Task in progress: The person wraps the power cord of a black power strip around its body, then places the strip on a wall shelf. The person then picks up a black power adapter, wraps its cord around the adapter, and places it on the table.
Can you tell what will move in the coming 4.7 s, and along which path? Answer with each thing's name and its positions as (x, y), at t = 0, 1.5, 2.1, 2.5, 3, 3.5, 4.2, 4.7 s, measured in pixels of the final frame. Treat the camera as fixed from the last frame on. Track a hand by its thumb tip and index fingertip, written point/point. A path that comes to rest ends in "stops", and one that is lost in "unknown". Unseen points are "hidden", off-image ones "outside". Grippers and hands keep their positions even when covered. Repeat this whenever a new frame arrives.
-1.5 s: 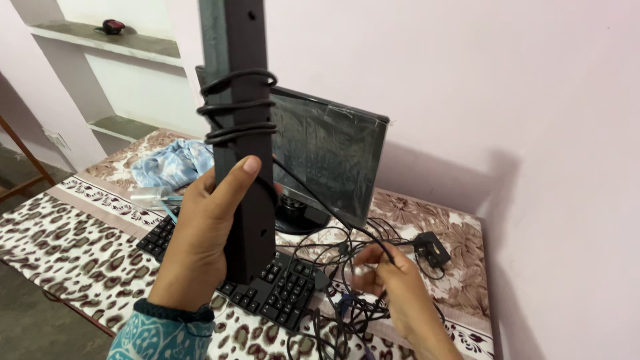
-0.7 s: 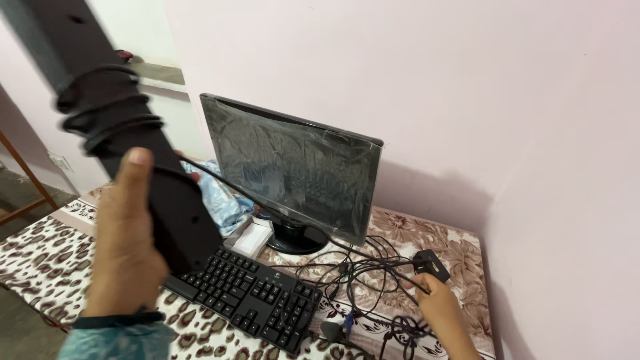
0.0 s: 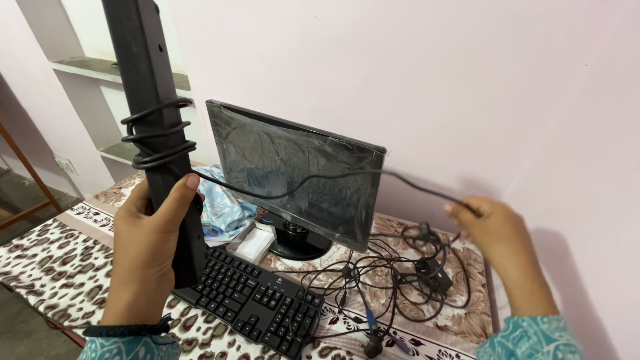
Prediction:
black power strip with cord: (158, 135) (344, 194) (369, 236) (359, 232) (342, 202) (381, 241) (392, 250) (373, 246)
left hand: (191, 178)/(189, 176) (330, 248)/(294, 207) (355, 300)/(324, 220) (342, 311)/(320, 263) (330, 273)/(292, 228) (337, 276)/(330, 231) (352, 269)/(350, 233) (350, 267)/(351, 269)
right hand: (451, 214)/(453, 224) (340, 248)/(322, 282) (354, 256)/(352, 286) (344, 267)/(346, 290) (356, 252)/(347, 273) (347, 269)/(340, 290) (382, 254)/(370, 282) (362, 272)/(349, 287)

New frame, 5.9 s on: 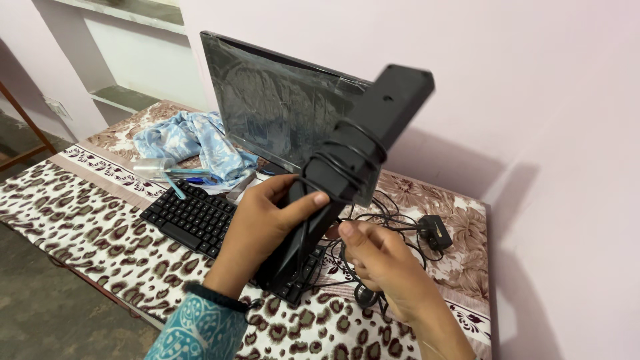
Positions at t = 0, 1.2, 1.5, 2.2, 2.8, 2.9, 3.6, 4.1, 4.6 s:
black power strip with cord: (340, 170) (382, 178) (363, 175) (368, 177) (394, 205) (387, 205) (404, 190) (403, 218) (378, 226)
left hand: (321, 197)/(310, 188) (356, 225)/(334, 168) (355, 225)/(334, 170) (333, 223)/(331, 165) (349, 254)/(356, 199) (349, 242)/(346, 197) (246, 166)/(262, 159) (324, 210)/(344, 229) (313, 201)/(343, 220)
right hand: (347, 223)/(349, 250) (375, 208)/(368, 233) (374, 205)/(368, 227) (357, 209)/(344, 238) (368, 209)/(347, 228) (367, 213)/(347, 230) (371, 219)/(366, 199) (341, 234)/(344, 214) (308, 226)/(329, 185)

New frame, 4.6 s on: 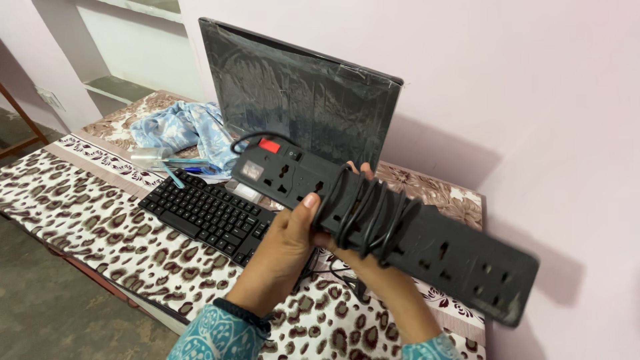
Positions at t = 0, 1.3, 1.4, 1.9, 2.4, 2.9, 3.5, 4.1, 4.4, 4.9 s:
black power strip with cord: (378, 220) (443, 178) (443, 176) (469, 159) (498, 112) (590, 9) outside outside outside (445, 72)
left hand: (313, 195)/(343, 215) (309, 211)/(308, 224) (303, 205)/(300, 214) (250, 147)/(242, 153) (208, 37)/(217, 37) (194, 30)/(184, 12) outside outside outside (121, 15)/(122, 17)
right hand: (308, 220)/(329, 179) (438, 189)/(430, 161) (448, 186)/(449, 154) (465, 178)/(471, 147) (480, 133)/(489, 108) (562, 31)/outside outside outside (492, 40)/outside (429, 102)/(478, 28)

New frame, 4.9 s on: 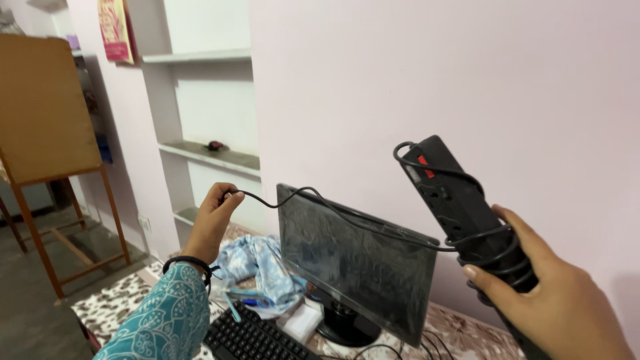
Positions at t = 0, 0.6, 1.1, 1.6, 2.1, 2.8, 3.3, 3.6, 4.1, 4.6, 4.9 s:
black power strip with cord: (482, 245) (459, 299) (435, 349) (420, 350) (396, 327) (357, 329) (363, 330) (396, 315) (391, 313) (384, 312) (370, 303)
left hand: (240, 195)/(238, 194) (289, 291)/(291, 279) outside/(381, 358) outside (397, 331)/outside (329, 316)/(336, 356) (325, 315)/(341, 345) (353, 339)/(354, 351) (368, 351)/outside (388, 338)/(396, 347) (377, 325)/(385, 338)
right hand: (471, 273)/(503, 213) (449, 330)/(470, 266) outside/(433, 312) (402, 359)/(433, 320) outside/(417, 304) outside/(385, 306) outside/(388, 349) outside/(412, 321) outside/(422, 303) outside/(424, 303) outside/(404, 300)

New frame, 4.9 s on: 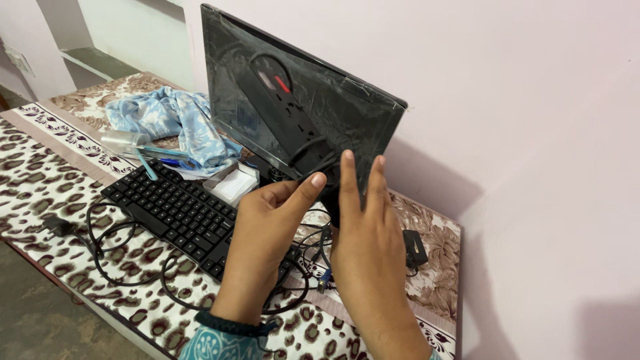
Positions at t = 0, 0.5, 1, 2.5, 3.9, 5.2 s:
black power strip with cord: (312, 155) (291, 145) (359, 171) (365, 171) (292, 183) (339, 175)
left hand: (318, 177)/(323, 193) (290, 170)/(291, 162) (326, 211)/(340, 184) (330, 181)/(321, 225) (293, 185)/(295, 191) (187, 172)/(178, 161)
right hand: (352, 223)/(353, 152) (290, 227)/(328, 152) (365, 203)/(362, 165) (350, 199)/(385, 166) (314, 205)/(334, 153) (331, 169)/(343, 122)

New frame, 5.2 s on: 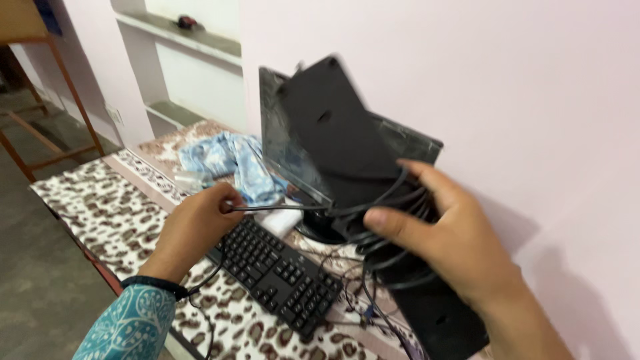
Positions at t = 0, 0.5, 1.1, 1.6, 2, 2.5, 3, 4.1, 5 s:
black power strip with cord: (380, 215) (420, 166) (413, 176) (411, 186) (406, 192) (415, 189) (400, 197) (386, 213) (309, 213)
left hand: (245, 211)/(238, 201) (88, 174)/(64, 183) (120, 41)/(108, 75) (160, 86)/(144, 95) (176, 140)/(170, 122) (219, 159)/(224, 129) (370, 218)/(372, 200) (373, 227)/(366, 246) (315, 203)/(332, 213)
right hand: (373, 212)/(383, 168) (411, 160)/(430, 134) (406, 182)/(432, 155) (408, 195)/(436, 166) (402, 200)/(431, 169) (407, 196)/(444, 170) (404, 205)/(416, 173) (372, 232)/(414, 191) (322, 266)/(359, 201)

